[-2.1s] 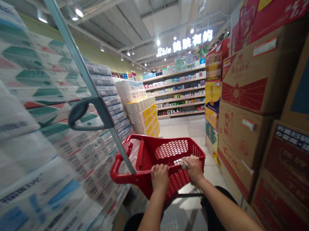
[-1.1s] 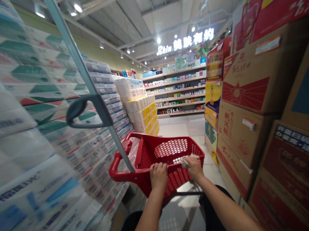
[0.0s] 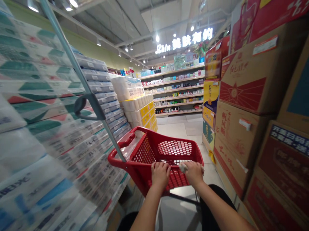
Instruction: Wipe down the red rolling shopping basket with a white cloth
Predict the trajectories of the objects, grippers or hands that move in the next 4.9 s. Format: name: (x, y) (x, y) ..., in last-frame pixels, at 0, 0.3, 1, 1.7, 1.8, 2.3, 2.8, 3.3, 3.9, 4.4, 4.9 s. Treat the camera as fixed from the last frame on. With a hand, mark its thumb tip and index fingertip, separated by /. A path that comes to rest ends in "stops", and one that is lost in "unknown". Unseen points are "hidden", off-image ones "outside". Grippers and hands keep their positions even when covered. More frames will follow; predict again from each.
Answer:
red rolling shopping basket: (158, 160) (156, 161) (156, 159) (155, 159) (155, 159) (159, 160) (161, 158) (158, 160) (157, 158) (157, 158) (160, 151)
white cloth: (184, 167) (192, 166) (187, 164) (193, 171) (192, 171) (185, 178) (182, 179) (179, 191) (182, 170) (177, 185) (184, 172)
left hand: (169, 166)/(169, 166) (171, 166)/(171, 168) (172, 166)/(172, 168) (169, 168)/(169, 170) (169, 168)/(169, 171) (169, 169)/(170, 172) (171, 168)/(173, 171) (167, 174)/(168, 176) (166, 170)/(167, 171) (168, 171)/(168, 173) (176, 171)/(176, 171)
right hand: (187, 167)/(182, 166) (194, 168)/(188, 164) (191, 167)/(186, 163) (196, 171)/(193, 173) (195, 171)/(193, 173) (188, 182)/(182, 175) (186, 184)/(179, 178) (181, 187)/(178, 188) (187, 176)/(180, 166) (182, 189)/(174, 181) (188, 178)/(182, 171)

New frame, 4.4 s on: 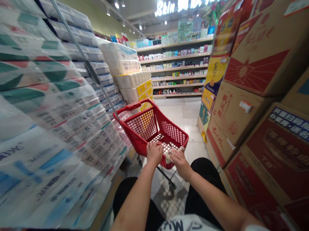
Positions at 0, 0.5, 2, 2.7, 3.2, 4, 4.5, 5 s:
red rolling shopping basket: (153, 135) (156, 128) (164, 122) (161, 122) stops
white cloth: (170, 157) (178, 147) (188, 140) (185, 144) (184, 144) (182, 146) stops
left hand: (163, 146)/(163, 148) (170, 146)/(170, 146) (183, 130)/(180, 131) (182, 132)/(179, 133) (180, 134)/(177, 135) stops
right hand: (174, 160)/(168, 154) (181, 151)/(176, 146) (187, 140)/(187, 137) (184, 145)/(184, 141) unknown

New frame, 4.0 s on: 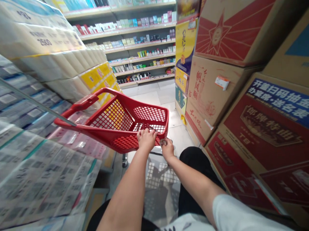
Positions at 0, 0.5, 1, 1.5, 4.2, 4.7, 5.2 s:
red rolling shopping basket: (127, 124) (128, 125) (128, 123) (128, 124) (128, 126) (127, 127) (125, 132)
white cloth: (164, 142) (164, 144) (163, 143) (164, 144) (161, 150) (161, 149) (162, 155)
left hand: (158, 133)/(155, 135) (158, 133)/(155, 134) (158, 133)/(155, 135) (158, 133)/(155, 135) (157, 136)/(155, 138) (157, 138)/(155, 138) (158, 142)/(155, 143)
right hand: (164, 145)/(162, 141) (164, 146)/(162, 142) (164, 146)/(162, 142) (164, 146)/(162, 142) (162, 145)/(161, 146) (162, 148)/(162, 145) (161, 151)/(162, 150)

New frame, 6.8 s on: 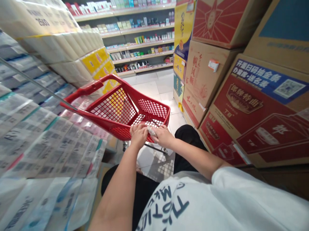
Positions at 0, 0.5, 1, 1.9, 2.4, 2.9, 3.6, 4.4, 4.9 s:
red rolling shopping basket: (127, 112) (130, 112) (136, 112) (134, 115) (135, 116) (134, 115) (133, 115) stops
white cloth: (152, 132) (152, 129) (145, 137) (140, 140) (141, 142) (143, 141) stops
left hand: (147, 129)/(150, 128) (141, 129)/(143, 131) (141, 134)/(143, 130) (137, 137)/(134, 129) (136, 138)/(133, 131) unknown
right hand: (152, 136)/(151, 131) (152, 126)/(147, 121) (151, 138)/(143, 137) (145, 143)/(140, 143) (149, 144)/(141, 143) (148, 144)/(144, 143) (148, 139)/(145, 137) (151, 140)/(146, 139) (151, 143)/(142, 139)

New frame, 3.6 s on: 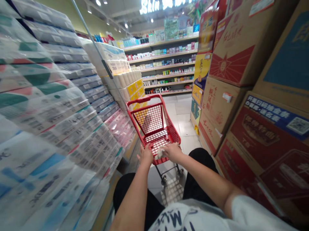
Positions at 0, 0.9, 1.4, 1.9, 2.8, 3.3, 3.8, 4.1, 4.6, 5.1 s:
white cloth: (161, 153) (162, 153) (160, 153) (163, 153) (168, 155) (168, 154) (167, 154) (167, 153) (164, 152) (164, 153)
right hand: (163, 153)/(160, 151) (165, 155)/(160, 152) (164, 157)/(158, 152) (167, 157)/(161, 152) (171, 155)/(170, 155) unknown

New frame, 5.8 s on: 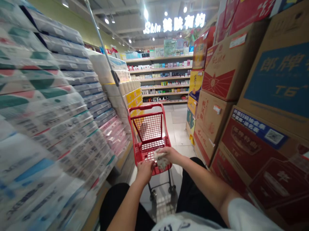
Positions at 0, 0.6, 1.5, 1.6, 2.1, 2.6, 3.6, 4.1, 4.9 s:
white cloth: (161, 159) (158, 169) (157, 164) (157, 163) (157, 160) (161, 161) (159, 170) (160, 172) (156, 168)
right hand: (161, 156)/(157, 156) (162, 169)/(159, 170) unknown

